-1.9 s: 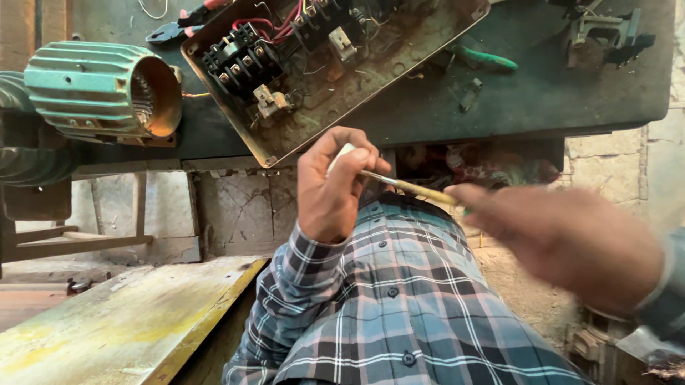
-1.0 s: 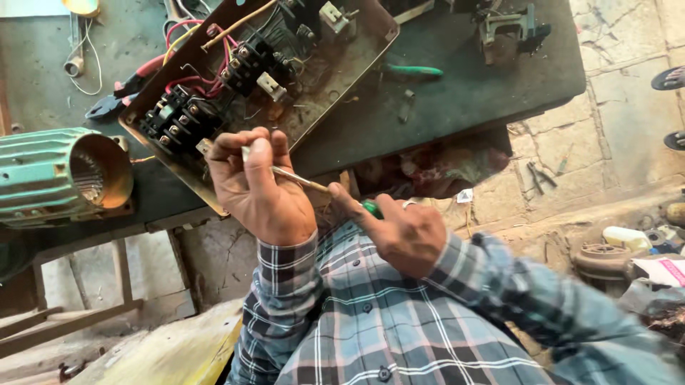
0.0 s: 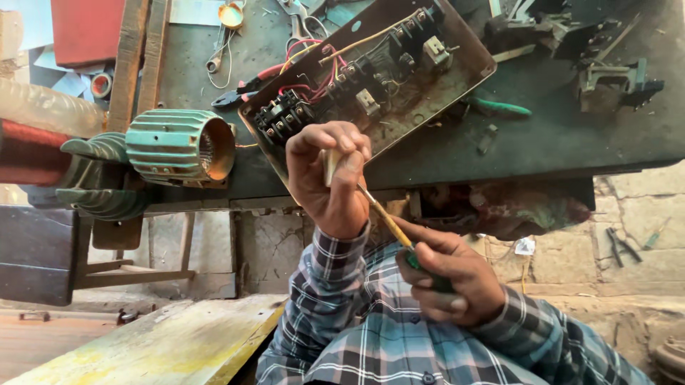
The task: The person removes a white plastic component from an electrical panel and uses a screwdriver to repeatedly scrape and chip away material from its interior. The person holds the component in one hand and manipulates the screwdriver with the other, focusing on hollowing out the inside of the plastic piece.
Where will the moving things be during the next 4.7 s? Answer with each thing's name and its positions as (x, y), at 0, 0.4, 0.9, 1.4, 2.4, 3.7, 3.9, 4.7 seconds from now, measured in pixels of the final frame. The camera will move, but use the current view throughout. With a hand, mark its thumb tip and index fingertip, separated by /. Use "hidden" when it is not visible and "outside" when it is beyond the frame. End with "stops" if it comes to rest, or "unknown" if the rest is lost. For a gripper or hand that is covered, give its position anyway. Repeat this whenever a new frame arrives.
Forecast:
white plastic coil bobbin with square hole: (333, 168) (325, 190) (322, 184) (307, 169) (321, 185) (334, 197) (329, 211) (310, 206)
green-handled screwdriver with yellow sleeve: (405, 242) (409, 249) (391, 250) (383, 246) (404, 228) (429, 244) (411, 245) (372, 239)
left hand: (353, 155)/(328, 141) (358, 174)/(329, 174) (346, 158)/(314, 175) (275, 153)/(292, 139) (300, 165)/(315, 163) (318, 180)/(339, 177) (314, 192)/(335, 183) (291, 192)/(312, 188)
right hand: (424, 248)/(391, 221) (436, 257)/(397, 230) (406, 269)/(381, 228) (396, 271)/(375, 222) (422, 255)/(391, 202) (438, 257)/(406, 213) (425, 271)/(400, 221) (394, 280)/(370, 227)

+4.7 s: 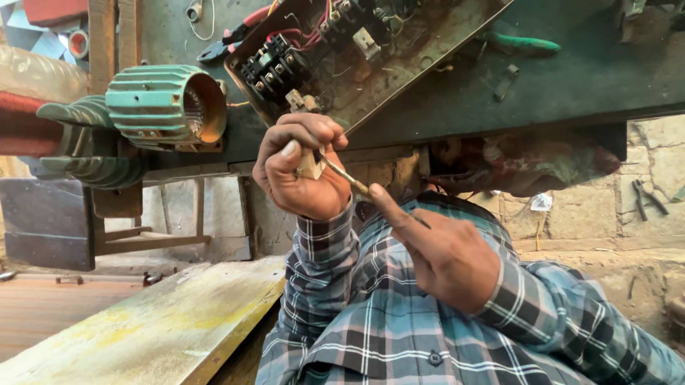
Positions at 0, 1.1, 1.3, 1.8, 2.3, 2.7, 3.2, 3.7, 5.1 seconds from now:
white plastic coil bobbin with square hole: (309, 164) (304, 166) (303, 164) (299, 170) (297, 174) (303, 173) (303, 172) (299, 163) (454, 99)
green-handled screwdriver with yellow sleeve: (380, 199) (394, 203) (396, 207) (390, 212) (381, 216) (383, 214) (384, 213) (402, 195) (603, 130)
left hand: (288, 147)/(311, 142) (286, 145)/(313, 144) (289, 141)/(315, 138) (283, 149)/(308, 138) (281, 155)/(307, 145) (286, 154)/(314, 148) (283, 151)/(309, 145) (270, 147)/(289, 126) (459, 124)/(448, 76)
right hand: (404, 243)/(377, 186) (410, 234)/(391, 176) (402, 234)/(396, 192) (404, 224)/(385, 230) (395, 228)/(375, 230) (390, 230)/(376, 223) (389, 230)/(375, 215) (403, 221)/(395, 198) (633, 136)/outside

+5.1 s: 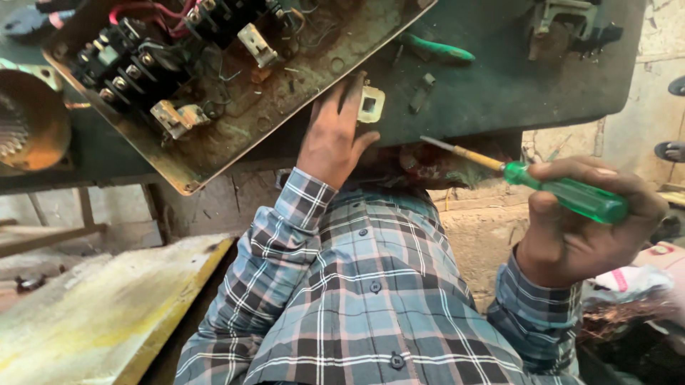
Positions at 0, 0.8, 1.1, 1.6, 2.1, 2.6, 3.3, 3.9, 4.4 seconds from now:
white plastic coil bobbin with square hole: (369, 105) (379, 118) (380, 119) (379, 119) (380, 116) (381, 114) (379, 114) hidden hidden
green-handled screwdriver with yellow sleeve: (514, 171) (466, 128) (449, 120) (451, 126) (466, 124) (431, 112) (434, 118) (434, 112) (438, 113)
left hand: (376, 133)/(361, 78) (384, 139)/(367, 98) (383, 138)/(367, 98) (383, 140)/(366, 98) (391, 138)/(366, 97) (394, 132)/(360, 96) (398, 128)/(361, 98) (417, 114)/(412, 100) (417, 108)/(418, 95)
right hand: (541, 184)/(598, 179) (607, 141)/(537, 126) (555, 119)/(515, 113) (576, 123)/(514, 117) (603, 138)/(540, 129) (534, 150)/(508, 106) (500, 154)/(492, 122) (496, 131)/(482, 98) (488, 119)/(450, 42)

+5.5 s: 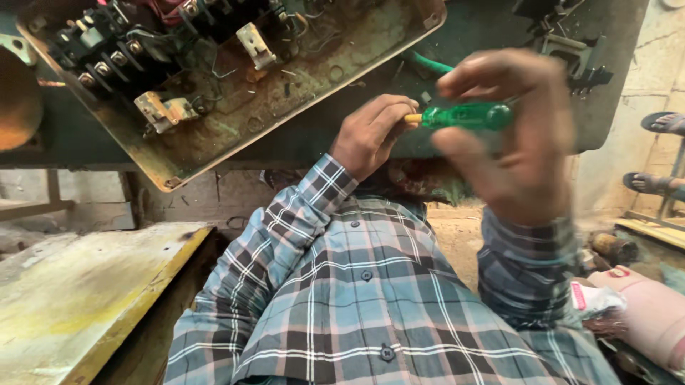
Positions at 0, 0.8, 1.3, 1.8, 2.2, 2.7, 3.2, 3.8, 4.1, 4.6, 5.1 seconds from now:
green-handled screwdriver with yellow sleeve: (430, 118) (499, 140) (465, 154) (416, 150) (407, 125) (438, 123) (452, 133) (444, 131) (455, 119) (466, 135) (484, 136)
left hand: (414, 126)/(414, 107) (391, 143)/(385, 107) (376, 148)/(389, 114) (372, 153)/(396, 110) (377, 144)/(400, 110) (428, 147)/(425, 123) (427, 141)/(421, 132) (430, 141)/(424, 130) (429, 142)/(429, 129) (422, 139)/(433, 126) (405, 104)/(405, 101)
right hand: (439, 126)/(474, 70) (511, 149)/(598, 129) (481, 161)/(556, 141) (436, 154)/(459, 126) (425, 124)/(445, 59) (447, 119)/(469, 79) (471, 136)/(504, 70) (476, 126)/(490, 59) (462, 110)/(472, 90) (454, 133)/(479, 95) (496, 158)/(491, 136)

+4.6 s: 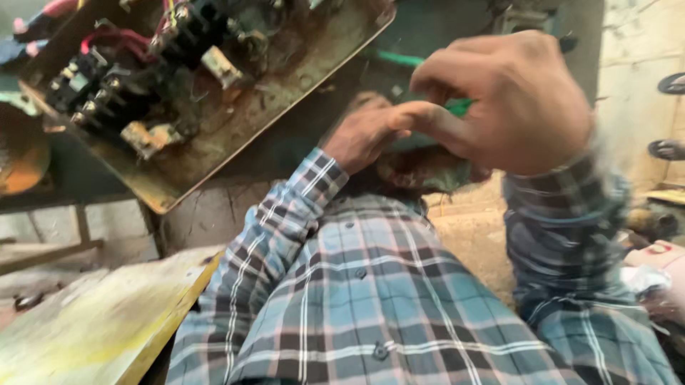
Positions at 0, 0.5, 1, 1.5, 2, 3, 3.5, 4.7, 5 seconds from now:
white plastic coil bobbin with square hole: hidden (360, 118) (357, 111) hidden hidden hidden hidden (377, 115) (375, 120)
green-handled screwdriver with yellow sleeve: (433, 118) (448, 116) (435, 119) (414, 84) (401, 74) (382, 77) (383, 83) (541, 132) (533, 148)
left hand: (399, 127)/(408, 113) (372, 94)/(375, 92) (349, 110)/(363, 76) (383, 126)/(377, 82) (384, 128)/(356, 74) (380, 110)/(364, 86) (382, 112)/(373, 85) (373, 138)/(376, 113) (382, 143)/(367, 116)
right hand: (405, 118)/(427, 77) (461, 138)/(456, 115) (444, 141)/(434, 112) (414, 101)/(416, 80) (401, 92)/(398, 70) (397, 70)/(406, 63) (362, 83)/(382, 55) (560, 141)/(611, 111) (560, 156)/(602, 146)

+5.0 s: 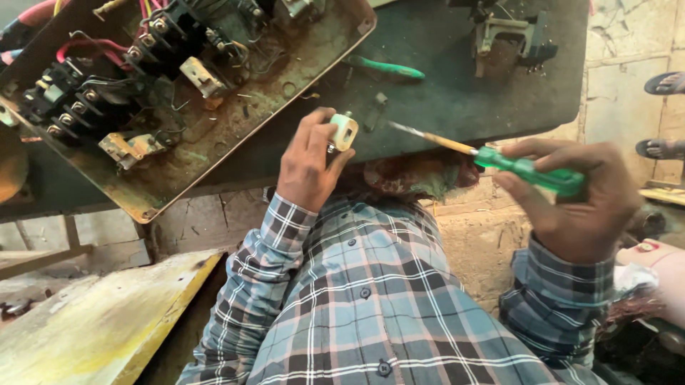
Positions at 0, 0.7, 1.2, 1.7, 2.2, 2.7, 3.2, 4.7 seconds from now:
white plastic coil bobbin with square hole: (341, 132) (343, 123) (354, 133) (357, 136) stops
green-handled screwdriver with yellow sleeve: (485, 156) (481, 191) (468, 194) (411, 160) (445, 174) (396, 150) (432, 161) (428, 163)
left hand: (351, 153)/(333, 128) (338, 143)/(351, 101) (354, 152)/(357, 115) (353, 152)/(358, 120) (350, 153)/(356, 120) (352, 153)/(357, 119) (350, 152)/(357, 123) (354, 161)/(351, 120)
right hand: (509, 163)/(545, 153) (492, 203)/(535, 201) (471, 213)/(559, 217) (398, 165)/(479, 155) (409, 161)/(420, 137) (406, 153)/(428, 134) (429, 160)/(485, 141) (428, 152)/(518, 147)

